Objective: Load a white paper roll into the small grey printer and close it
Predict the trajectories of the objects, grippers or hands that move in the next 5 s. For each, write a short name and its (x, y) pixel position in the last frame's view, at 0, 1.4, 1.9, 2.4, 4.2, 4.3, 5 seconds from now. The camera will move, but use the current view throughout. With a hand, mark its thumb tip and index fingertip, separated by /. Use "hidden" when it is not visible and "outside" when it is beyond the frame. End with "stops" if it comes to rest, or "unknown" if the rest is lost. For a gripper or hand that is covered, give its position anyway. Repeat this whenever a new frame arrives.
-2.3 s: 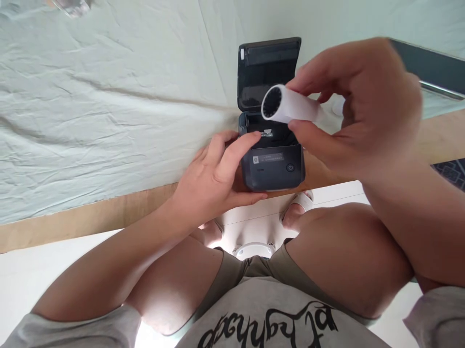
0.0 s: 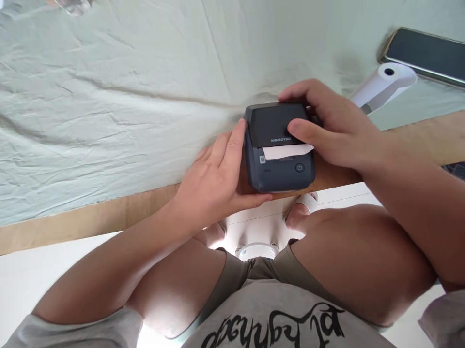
white paper roll with wide black core: (286, 151) (286, 151) (277, 136) hidden hidden hidden hidden
white paper roll with narrow core: (378, 86) (378, 86) (378, 86) hidden (303, 107) (292, 117) (281, 119)
left hand: (269, 196)/(257, 123) (266, 188)/(244, 125) (242, 158)/(240, 131) (242, 151)/(234, 142) (247, 166)/(233, 158) (246, 167)/(234, 158) (244, 168)/(240, 153)
right hand: (284, 121)/(277, 102) (299, 83)/(310, 77) (277, 131)/(262, 118) unknown

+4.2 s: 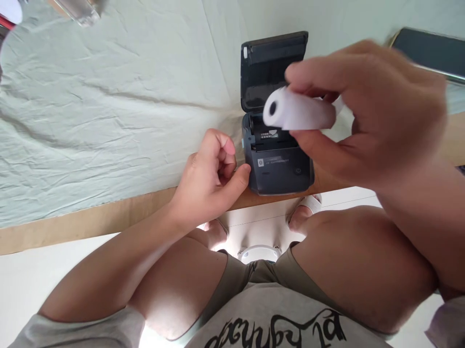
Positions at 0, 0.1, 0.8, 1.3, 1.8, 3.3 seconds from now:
white paper roll with narrow core: (298, 110) (287, 120) (278, 122) (274, 139) (278, 147) (282, 160)
left hand: (245, 169)/(231, 161) (244, 169)/(232, 161) (242, 171)/(238, 156) (242, 170)/(242, 152) (255, 177)/(268, 168) (263, 199)/(263, 134)
right hand: (305, 122)/(273, 79) (296, 124)/(265, 96) (279, 125)/(280, 120) (288, 142)/(294, 143) (309, 110)/(311, 63) (277, 133)/(315, 161)

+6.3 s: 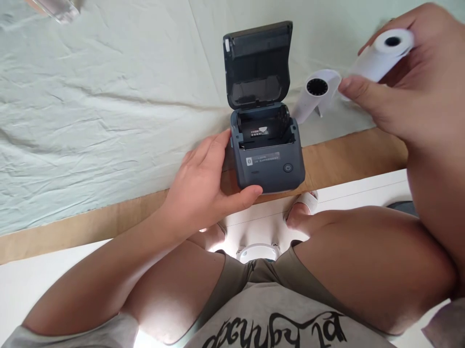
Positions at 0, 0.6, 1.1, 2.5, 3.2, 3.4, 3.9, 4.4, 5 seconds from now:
white paper roll with wide black core: (312, 98) (312, 98) hidden (268, 139) (274, 152) stops
white paper roll with narrow core: (378, 60) hidden hidden hidden (350, 78) stops
left hand: (250, 183)/(232, 131) (252, 184)/(234, 131) (257, 185)/(236, 132) (256, 187)/(263, 154) (260, 190)/(248, 130) (255, 187)/(249, 134) (257, 196)/(232, 137) (263, 195)/(243, 138) (253, 187)/(234, 134)
right hand: (327, 92)/(352, 64) (293, 122)/(301, 73) unknown

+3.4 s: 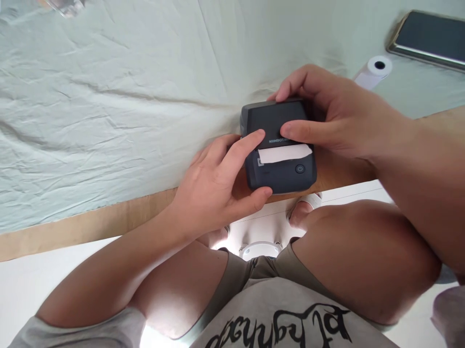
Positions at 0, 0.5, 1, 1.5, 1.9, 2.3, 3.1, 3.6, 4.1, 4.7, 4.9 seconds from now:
white paper roll with wide black core: (285, 153) (285, 153) (285, 153) (285, 153) (278, 138) (364, 59) (321, 104) (324, 101) stops
white paper roll with narrow core: (371, 75) (371, 75) (371, 75) (371, 75) (371, 75) (371, 75) (371, 75) (360, 85) (360, 62) (274, 131) (275, 144)
left hand: (265, 189)/(258, 136) (264, 197)/(240, 138) (272, 197)/(252, 140) (263, 189)/(243, 135) (265, 190)/(243, 135) (266, 191)/(245, 136) (261, 187)/(240, 135) (261, 188)/(241, 134) (261, 188)/(241, 135) (261, 189)/(241, 135) (267, 191)/(261, 131)
right hand: (275, 134)/(275, 109) (289, 124)/(281, 103) (297, 132)/(280, 95) (304, 93)/(307, 86) (279, 132)/(276, 122) (364, 36)/(337, 30) (310, 129)/(314, 82) (331, 109)/(342, 64) (350, 102)/(338, 22) (290, 113)/(285, 113) (291, 149)/(288, 150)

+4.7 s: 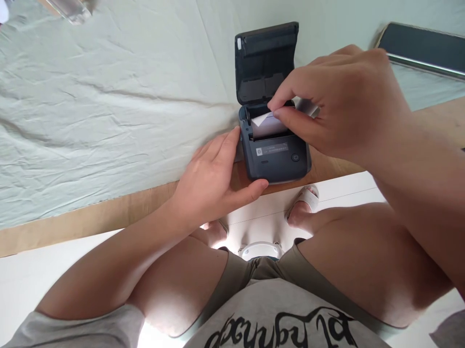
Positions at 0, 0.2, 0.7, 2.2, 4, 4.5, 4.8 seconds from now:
white paper roll with narrow core: (270, 124) (271, 133) (274, 134) (273, 146) (402, 37) (367, 73) (376, 66)
left hand: (259, 178)/(240, 129) (264, 179)/(258, 123) (257, 176)/(266, 149) (261, 181)/(247, 131) (264, 183)/(240, 127) (262, 181)/(242, 127) (266, 181)/(244, 125)
right hand: (284, 104)/(280, 107) (285, 135)/(284, 140) (288, 98)/(293, 27) (272, 136)/(307, 157) (380, 21)/(349, 36) (348, 99)/(372, 49) (313, 118)/(305, 59)

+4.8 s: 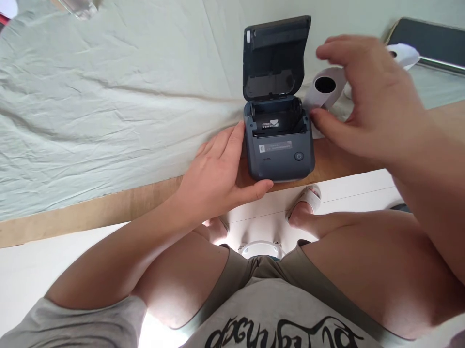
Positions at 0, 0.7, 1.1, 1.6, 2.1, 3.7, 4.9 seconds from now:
white paper roll with wide black core: (321, 93) (337, 76) (326, 77) (283, 98) (284, 108) (284, 155) (280, 155)
left hand: (267, 179)/(247, 122) (269, 181)/(244, 123) (269, 181)/(244, 124) (276, 184)/(243, 129) (276, 183)/(243, 131) (261, 181)/(267, 148) (274, 183)/(250, 126)
right hand: (317, 116)/(311, 55) (328, 99)/(339, 38) (335, 91)/(322, 53) (289, 108)/(274, 85) (290, 123)/(282, 95) (308, 63)/(292, 46) (298, 94)/(279, 95)

